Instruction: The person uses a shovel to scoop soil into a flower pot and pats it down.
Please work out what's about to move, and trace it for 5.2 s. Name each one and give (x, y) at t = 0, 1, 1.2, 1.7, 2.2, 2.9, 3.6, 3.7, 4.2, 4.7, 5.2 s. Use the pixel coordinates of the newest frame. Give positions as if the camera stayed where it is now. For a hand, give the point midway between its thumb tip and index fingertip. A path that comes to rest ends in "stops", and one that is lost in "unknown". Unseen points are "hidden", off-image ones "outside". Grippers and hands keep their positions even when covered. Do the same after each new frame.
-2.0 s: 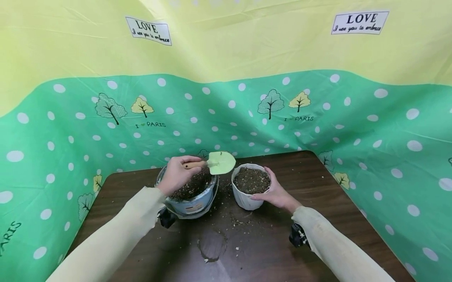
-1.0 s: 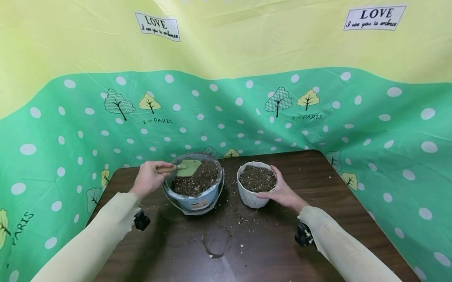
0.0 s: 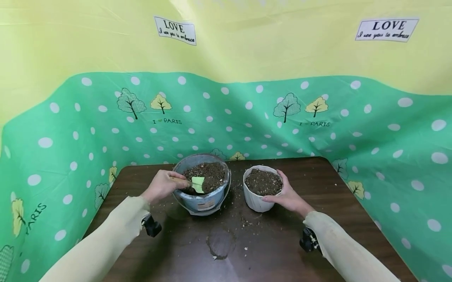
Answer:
small green shovel with wooden handle: (194, 184) (193, 171) (197, 168) (227, 167) (241, 170) (240, 168) (238, 165) (232, 162) (198, 157) (184, 163) (183, 171)
left hand: (194, 183) (189, 173) (193, 170) (223, 167) (238, 170) (236, 170) (235, 168) (229, 165) (193, 160) (182, 164) (180, 172)

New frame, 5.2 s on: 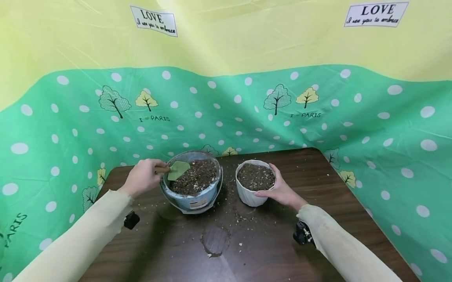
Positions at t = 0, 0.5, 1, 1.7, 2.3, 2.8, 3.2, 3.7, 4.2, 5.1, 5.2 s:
small green shovel with wooden handle: (172, 170) (175, 176) (183, 183) (184, 181) (182, 173) (200, 162) (227, 162) (237, 166) (239, 167) (247, 171) (247, 170)
left hand: (168, 171) (173, 177) (182, 181) (182, 180) (178, 175) (195, 164) (223, 163) (237, 166) (240, 168) (245, 172) (245, 172)

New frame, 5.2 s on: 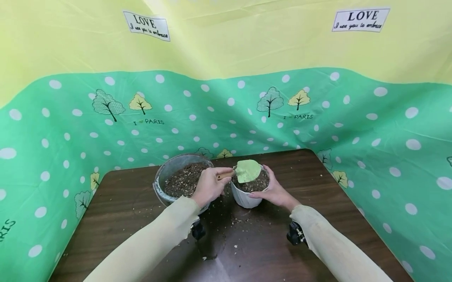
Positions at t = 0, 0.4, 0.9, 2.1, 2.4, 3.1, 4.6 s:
small green shovel with wooden handle: (240, 172) (228, 163) (196, 155) (181, 184) (181, 184) (180, 176) (231, 164)
left hand: (239, 173) (227, 166) (193, 159) (180, 182) (180, 182) (172, 177) (228, 164)

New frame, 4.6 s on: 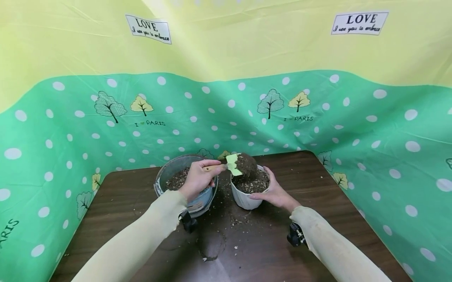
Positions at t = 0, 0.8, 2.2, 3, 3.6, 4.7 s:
small green shovel with wooden handle: (231, 165) (235, 170) (238, 186) (237, 178) (237, 184) (242, 182)
left hand: (229, 165) (233, 171) (240, 187) (240, 181) (239, 187) (245, 186)

